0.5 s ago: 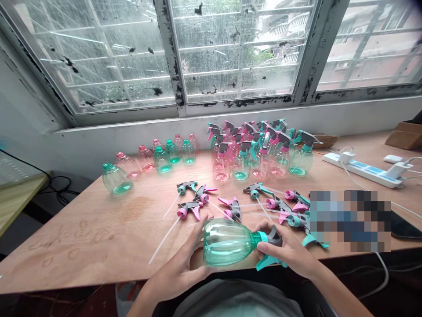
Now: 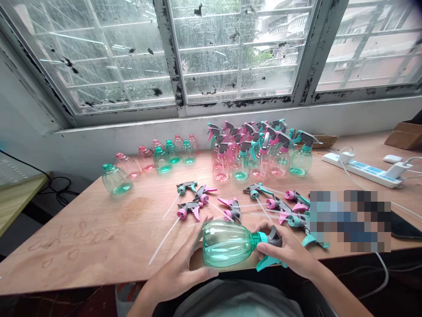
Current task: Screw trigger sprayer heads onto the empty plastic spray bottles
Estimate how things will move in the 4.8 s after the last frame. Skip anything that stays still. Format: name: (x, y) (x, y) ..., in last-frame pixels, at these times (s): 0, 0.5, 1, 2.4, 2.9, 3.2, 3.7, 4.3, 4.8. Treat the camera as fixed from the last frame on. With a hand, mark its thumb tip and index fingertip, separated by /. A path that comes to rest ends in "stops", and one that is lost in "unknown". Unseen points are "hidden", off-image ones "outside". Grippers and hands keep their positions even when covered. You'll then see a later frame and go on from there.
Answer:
left hand: (215, 271)/(208, 217) (215, 269)/(206, 216) (215, 271)/(208, 217) (214, 273)/(206, 217) (214, 273)/(206, 218) (215, 278)/(207, 220) (212, 263)/(207, 218) (215, 273)/(207, 219) (216, 273)/(204, 214)

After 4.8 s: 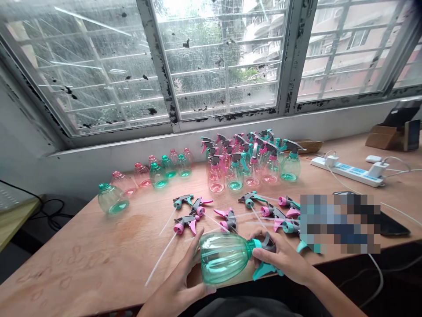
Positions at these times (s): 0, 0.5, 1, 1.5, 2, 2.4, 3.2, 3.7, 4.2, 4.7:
left hand: (214, 288)/(201, 228) (211, 284)/(203, 230) (212, 287)/(206, 235) (211, 285)/(203, 231) (211, 285)/(203, 231) (212, 290)/(205, 234) (212, 284)/(203, 231) (212, 286)/(205, 233) (210, 281)/(199, 230) (212, 284)/(204, 231)

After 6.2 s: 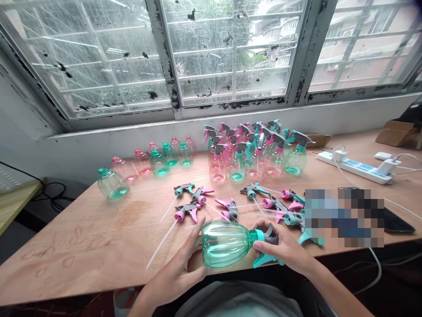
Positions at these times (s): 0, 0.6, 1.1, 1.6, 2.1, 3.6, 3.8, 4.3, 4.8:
left hand: (207, 267)/(200, 219) (208, 267)/(200, 219) (209, 269)/(202, 219) (210, 272)/(206, 221) (210, 274)/(205, 222) (212, 267)/(201, 216) (214, 275)/(204, 218) (211, 268)/(201, 218) (207, 263)/(203, 221)

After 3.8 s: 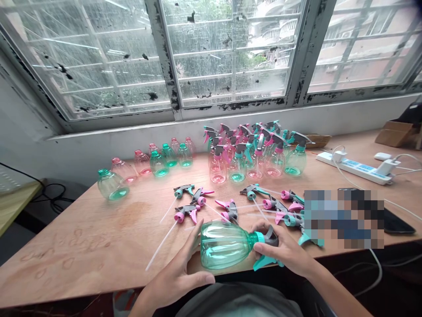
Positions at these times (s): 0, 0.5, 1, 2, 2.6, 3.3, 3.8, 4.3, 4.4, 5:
left hand: (214, 277)/(203, 220) (211, 270)/(201, 219) (207, 265)/(203, 223) (212, 274)/(207, 222) (209, 267)/(202, 221) (209, 271)/(202, 222) (209, 269)/(202, 222) (210, 271)/(202, 223) (210, 273)/(202, 222) (208, 265)/(205, 223)
right hand: (254, 245)/(253, 234) (255, 243)/(254, 234) (255, 242)/(254, 234) (254, 245)/(255, 241) (253, 247)/(252, 238) (253, 249)/(253, 244) (253, 251)/(251, 242) (254, 248)/(251, 239) (254, 250)/(251, 240) (255, 249)/(256, 243)

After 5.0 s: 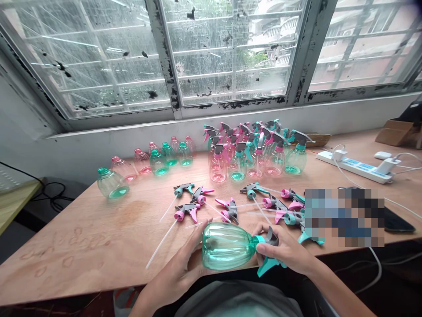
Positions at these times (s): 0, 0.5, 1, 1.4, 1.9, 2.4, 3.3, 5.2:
green translucent plastic bottle: (227, 246) (227, 249) (229, 247) (228, 239) (224, 251) (211, 286) (205, 291) (222, 186)
teal and grey trigger sprayer head: (270, 244) (269, 245) (271, 244) (270, 243) (280, 279) (260, 276) (265, 283) (227, 162)
left hand: (208, 264)/(205, 221) (211, 267)/(204, 219) (203, 264)/(205, 222) (202, 256)/(207, 224) (199, 292)/(200, 229) (203, 316)/(207, 265) unknown
right hand: (255, 247)/(256, 242) (253, 246)/(255, 242) (256, 244)/(255, 239) (256, 238)/(256, 235) (257, 282)/(256, 260) (245, 266)/(246, 275) (255, 294)/(247, 275) (247, 191)/(251, 185)

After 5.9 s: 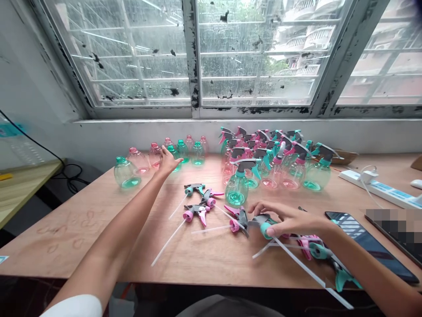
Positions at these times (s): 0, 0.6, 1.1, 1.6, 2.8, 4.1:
green translucent plastic bottle: (173, 159) (184, 183) (230, 261) (234, 258) (228, 247) (235, 249)
teal and grey trigger sprayer head: (265, 224) (331, 213) (329, 233) (294, 270) (283, 255) (288, 257)
left hand: (182, 155)/(177, 149) (195, 202)/(186, 160) (236, 273)/(242, 235) (231, 282)/(235, 236) (228, 276)/(219, 220) (229, 284)/(210, 214)
right hand: (265, 232)/(256, 220) (330, 215)/(340, 198) (291, 238)/(323, 211) (280, 272)/(282, 256) (273, 254)/(264, 256) (268, 257)/(266, 246)

